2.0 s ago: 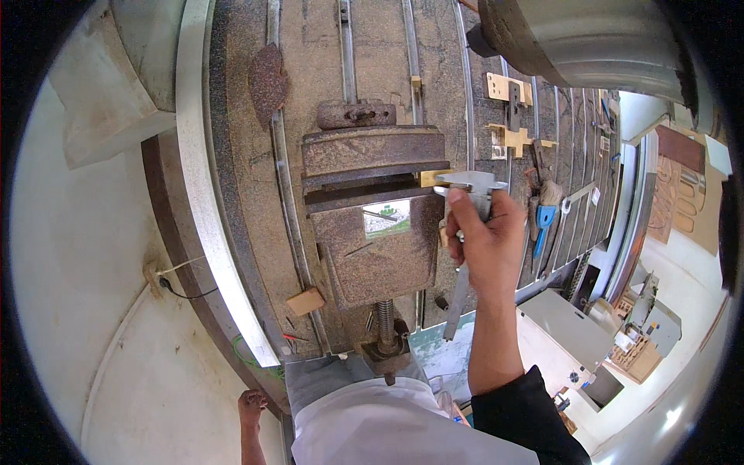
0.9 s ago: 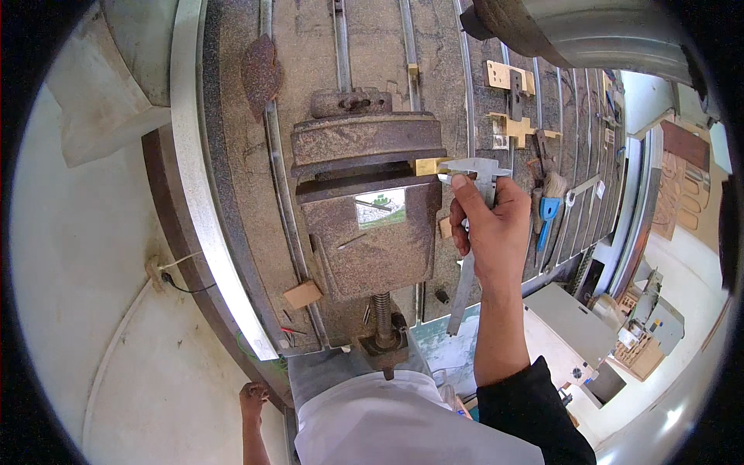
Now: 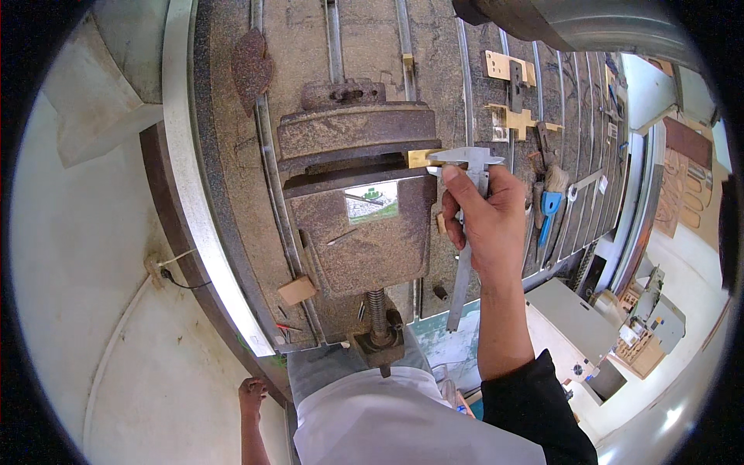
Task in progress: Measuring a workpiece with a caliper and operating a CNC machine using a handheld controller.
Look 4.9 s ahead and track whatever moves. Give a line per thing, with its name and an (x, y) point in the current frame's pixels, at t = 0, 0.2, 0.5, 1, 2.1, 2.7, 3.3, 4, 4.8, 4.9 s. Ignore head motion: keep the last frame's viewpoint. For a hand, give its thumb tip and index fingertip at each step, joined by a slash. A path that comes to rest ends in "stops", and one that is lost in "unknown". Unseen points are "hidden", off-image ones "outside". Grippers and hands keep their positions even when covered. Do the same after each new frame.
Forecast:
steel vernier caliper: (478, 180) (477, 181) (479, 181) (482, 181) (487, 178) (498, 202) (478, 231) (478, 229) (490, 210) (483, 216)
right hand: (456, 169)/(454, 181) (450, 170)/(449, 181) (452, 171)/(451, 178) (454, 170)/(454, 179) (458, 167)/(459, 177) (482, 195)/(478, 192) (447, 259)/(475, 157) (458, 231)/(456, 223) (473, 204)/(471, 203) (469, 211)/(471, 209)

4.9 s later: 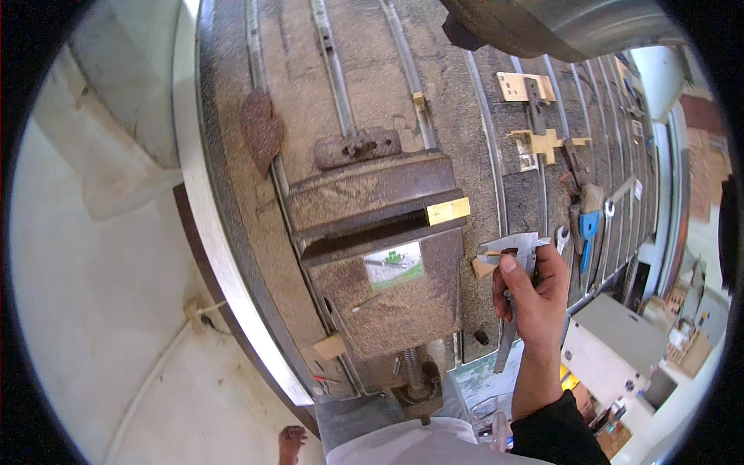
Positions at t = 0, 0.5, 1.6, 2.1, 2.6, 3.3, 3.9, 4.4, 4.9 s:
steel vernier caliper: (523, 259) (529, 268) (514, 220) (529, 236) (496, 243) (502, 229) stops
left hand: (297, 430)/(300, 427) (231, 404)/(236, 402) unknown
right hand: (508, 256)/(511, 252) (508, 261)/(521, 248) (471, 220)/(510, 201) (511, 228)/(522, 234) (477, 243)/(487, 243) (481, 223)/(496, 230) stops

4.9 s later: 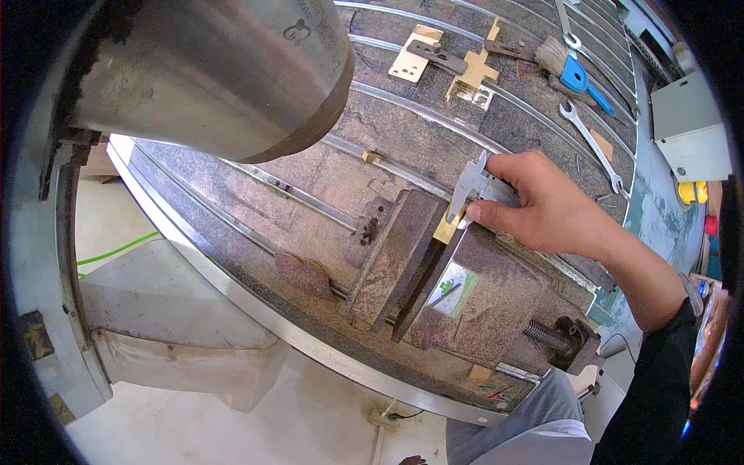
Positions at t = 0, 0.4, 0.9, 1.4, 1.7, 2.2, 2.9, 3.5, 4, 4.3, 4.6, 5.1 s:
steel vernier caliper: (496, 192) (494, 178) (493, 177) (497, 167) (498, 165) (498, 164) (487, 185) (482, 195) stops
right hand: (476, 214)/(491, 202) (468, 196)/(487, 192) (465, 196)/(480, 188) (471, 189)/(488, 192) (472, 185)/(488, 187) (470, 187)/(487, 185) (464, 209)/(480, 199) (459, 221)/(467, 206) (459, 221)/(474, 207) stops

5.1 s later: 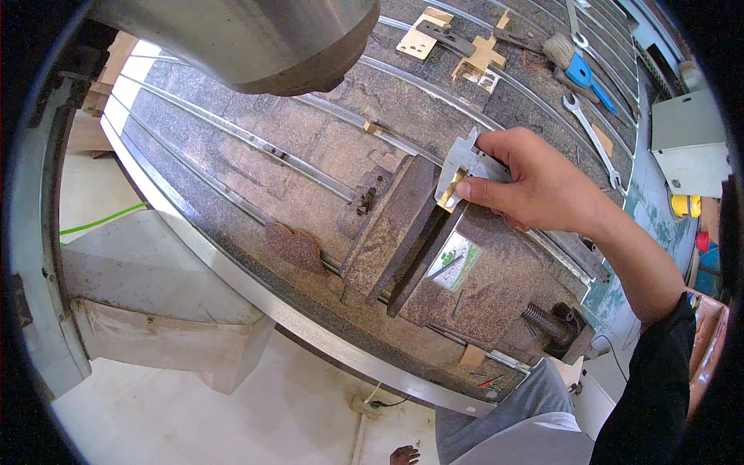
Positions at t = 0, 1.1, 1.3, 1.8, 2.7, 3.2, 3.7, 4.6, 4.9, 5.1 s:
right hand: (462, 187)/(475, 182) (464, 191)/(482, 184) (466, 195)/(484, 191) (467, 191)/(484, 182) (465, 190)/(483, 182) (464, 190)/(488, 183) (467, 189)/(490, 183) (466, 184)/(486, 182) (467, 185)/(486, 191) (471, 181)/(486, 192)

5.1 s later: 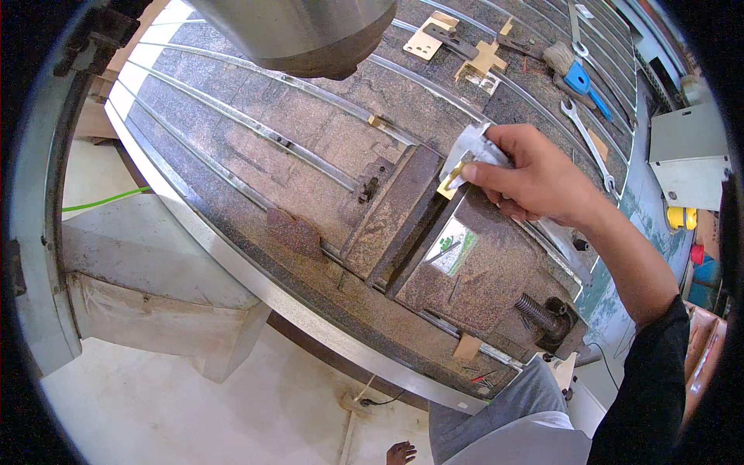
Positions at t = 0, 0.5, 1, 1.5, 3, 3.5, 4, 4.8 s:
steel vernier caliper: (494, 156) (499, 171) (497, 171) (538, 175) hidden hidden hidden hidden
right hand: (468, 172)/(482, 184) (470, 184)/(487, 193) (470, 185)/(482, 177) (512, 188)/(519, 194) unknown

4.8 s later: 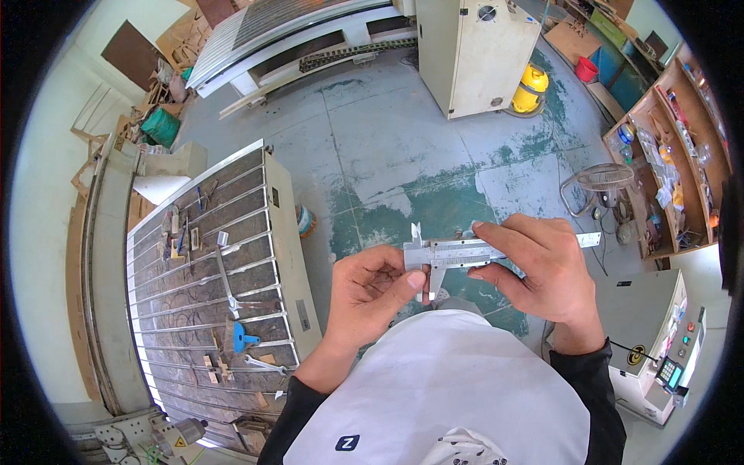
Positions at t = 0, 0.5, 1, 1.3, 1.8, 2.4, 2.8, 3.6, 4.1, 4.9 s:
steel vernier caliper: (467, 251) (474, 259) (458, 275) (451, 278) (446, 273) (445, 258) (452, 255) (470, 268) (507, 267) (525, 279)
left hand: (416, 275)/(414, 275) (424, 282)/(415, 288) (408, 296)/(402, 303) (401, 300)/(397, 304) (412, 288)/(414, 287) (410, 275)/(413, 276) (399, 279)/(404, 279) (420, 294)/(424, 293) (457, 291)/(462, 287) (475, 299)/(480, 295)
right hand: (485, 275)/(486, 234) (490, 285)/(493, 240) (476, 299)/(478, 258) (462, 298)/(470, 257) (451, 259)/(458, 254) (445, 262)/(453, 244) (465, 271)/(462, 239) (487, 288)/(487, 244) (516, 289)/(526, 247) (537, 293)/(545, 261)

